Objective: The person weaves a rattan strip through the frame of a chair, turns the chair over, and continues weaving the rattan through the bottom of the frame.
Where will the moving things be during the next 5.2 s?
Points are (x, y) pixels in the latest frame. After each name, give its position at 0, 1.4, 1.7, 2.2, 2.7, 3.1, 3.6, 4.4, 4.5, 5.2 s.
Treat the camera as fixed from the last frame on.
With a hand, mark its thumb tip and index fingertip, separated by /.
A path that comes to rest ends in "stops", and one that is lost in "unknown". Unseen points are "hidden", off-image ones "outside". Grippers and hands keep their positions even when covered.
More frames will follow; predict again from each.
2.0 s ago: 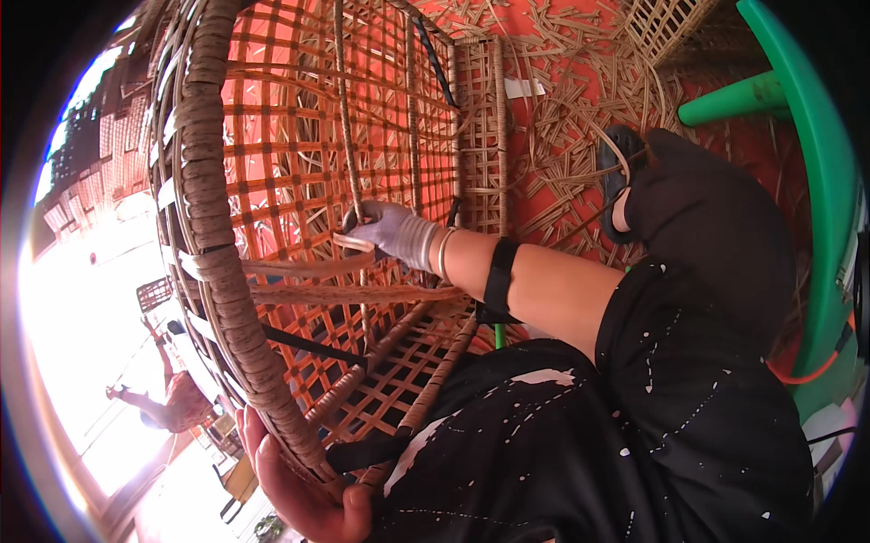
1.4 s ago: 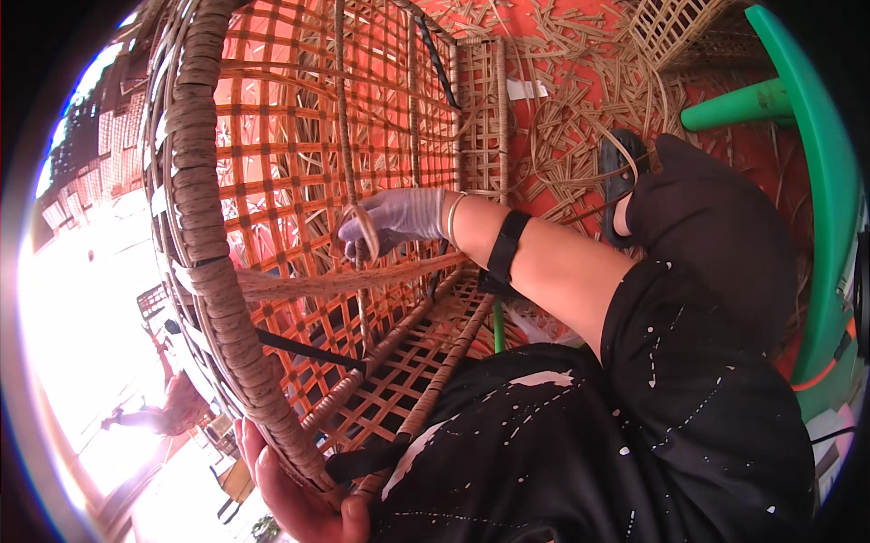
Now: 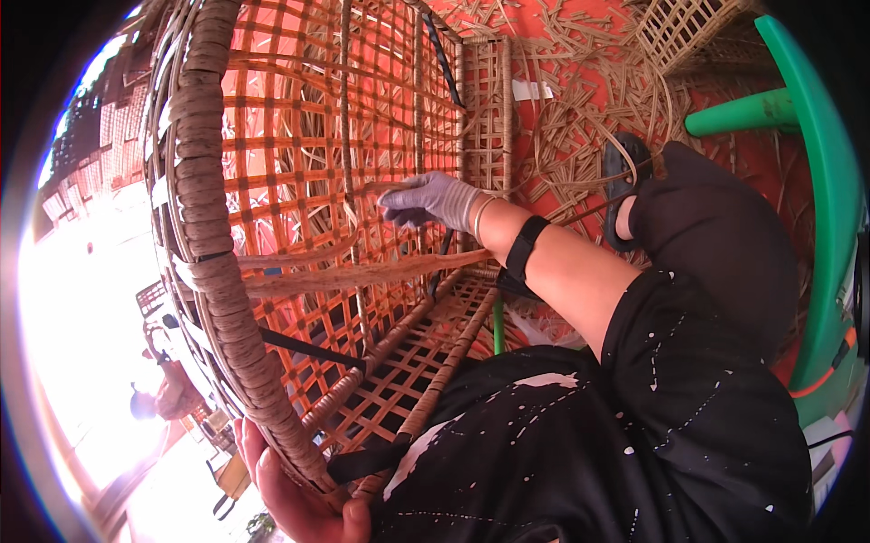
woven rattan chair frame: (337, 206) (325, 222) (322, 223) (314, 234) (318, 243) (324, 248) (322, 241) (319, 254) (322, 254) (317, 266)
long rattan strip: (374, 274) (384, 295) (384, 300) (381, 289) (391, 297) (417, 316) (401, 294) (401, 203) (397, 199) (393, 222)
left hand: (356, 511)/(253, 437) (350, 504)/(261, 441) (354, 500)/(281, 435) (346, 498)/(269, 446) (338, 498)/(300, 447) (331, 512)/(268, 472) (341, 510)/(273, 446) (337, 507)/(255, 453) (337, 508)/(256, 455) (328, 513)/(244, 458)
right hand: (388, 201)/(384, 203) (416, 221)/(427, 224) (414, 223)/(425, 220) (419, 225)/(422, 221) (475, 222)/(481, 220) (554, 198)/(561, 193) (432, 220)/(431, 208) (515, 194)/(522, 187) (486, 201)/(486, 188) (471, 199)/(480, 199)

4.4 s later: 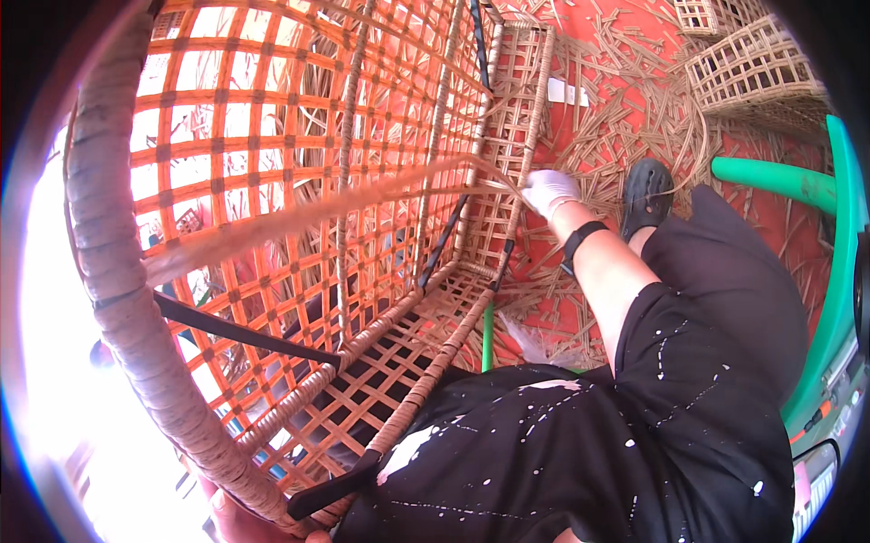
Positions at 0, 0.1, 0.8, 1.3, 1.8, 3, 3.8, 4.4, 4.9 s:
long rattan strip: (408, 176) (405, 172) (395, 196) (403, 170) (402, 214) (420, 289) (453, 157) (446, 257) (460, 218)
left hand: (304, 521)/(215, 454) (304, 522)/(216, 457) (294, 527)/(203, 460) (301, 515)/(237, 452) (320, 533)/(225, 449) (317, 536)/(254, 456) (298, 514)/(204, 445) (311, 526)/(210, 439) (294, 519)/(213, 431)
right hand: (531, 193)/(539, 187) (500, 194)/(502, 180) (486, 188)/(493, 190) (481, 191)/(487, 179) (439, 210)/(442, 195) (514, 190)/(522, 172) (574, 142)/(583, 146) outside unknown

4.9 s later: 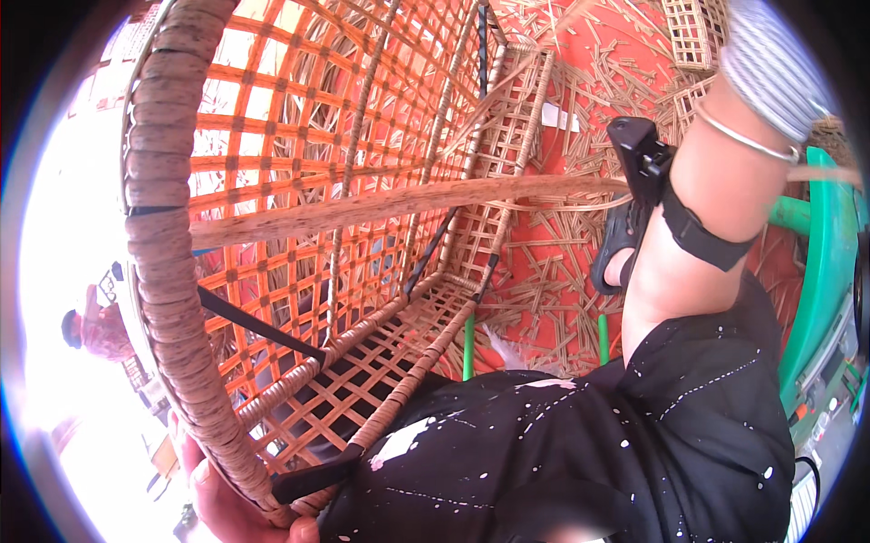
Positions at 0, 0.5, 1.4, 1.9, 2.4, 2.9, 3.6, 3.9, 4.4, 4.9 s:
woven rattan chair frame: (324, 228) (302, 204) (322, 197) (316, 195) (318, 199) (319, 203) (292, 219) (312, 220) (309, 218) (327, 225)
long rattan strip: (446, 227) (453, 209) (395, 268) (390, 269) (401, 267) (426, 217) (380, 215) (408, 205) (404, 197) (407, 195)
left hand: (279, 511)/(197, 415) (314, 539)/(196, 435) (280, 521)/(193, 435) (271, 513)/(202, 443) (278, 517)/(204, 434) (293, 521)/(200, 438) (278, 526)/(203, 459) (270, 519)/(205, 447) (277, 519)/(191, 441) (250, 501)/(162, 446)

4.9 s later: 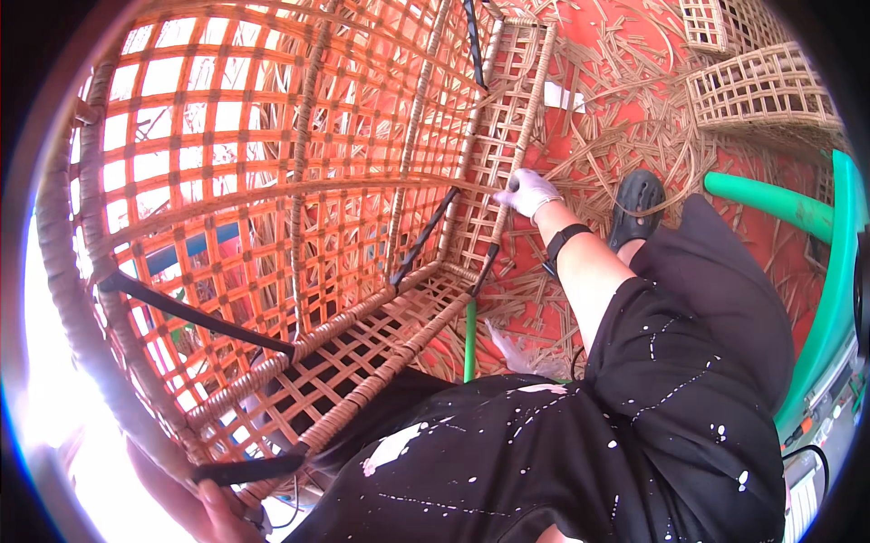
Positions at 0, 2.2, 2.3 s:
woven rattan chair frame: (285, 217) (590, 269) (586, 266)
long rattan strip: (401, 181) (742, 281) (743, 282)
left hand: (197, 486)/(138, 429) (668, 361)/(626, 341) (654, 361)/(614, 345)
right hand: (500, 196)/(515, 187) (791, 288)/(747, 261) (785, 303)/(743, 266)

